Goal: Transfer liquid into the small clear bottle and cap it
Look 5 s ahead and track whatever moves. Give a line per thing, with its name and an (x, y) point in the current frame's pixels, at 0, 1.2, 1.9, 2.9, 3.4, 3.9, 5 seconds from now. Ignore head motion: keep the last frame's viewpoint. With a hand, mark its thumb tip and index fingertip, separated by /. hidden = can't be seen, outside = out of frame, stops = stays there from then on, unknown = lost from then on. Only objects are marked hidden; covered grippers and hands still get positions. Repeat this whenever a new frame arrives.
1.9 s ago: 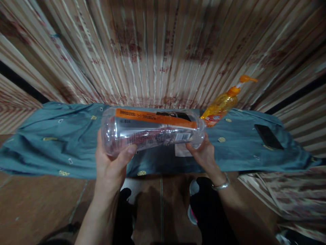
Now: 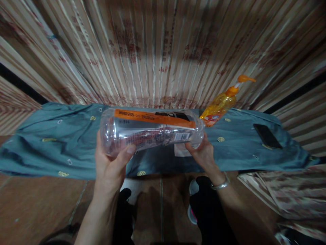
large clear bottle with orange label: hidden (150, 129) (150, 129) (147, 129) (146, 129) (145, 127) (143, 125)

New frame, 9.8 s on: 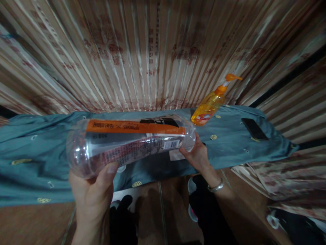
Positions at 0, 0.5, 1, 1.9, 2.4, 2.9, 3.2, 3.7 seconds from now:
large clear bottle with orange label: (131, 140) (131, 140) (132, 140) hidden hidden hidden (140, 138) (139, 138)

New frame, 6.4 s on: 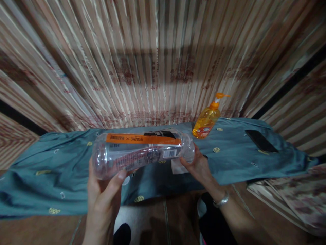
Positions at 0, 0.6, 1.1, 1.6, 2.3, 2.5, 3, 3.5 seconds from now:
left hand: (125, 165)/(106, 142) (125, 166)/(106, 143) (126, 165)/(114, 154) (126, 164)/(115, 155) (129, 163)/(115, 153) (128, 164)/(115, 155) (129, 165)/(114, 152) (128, 165)/(113, 152)

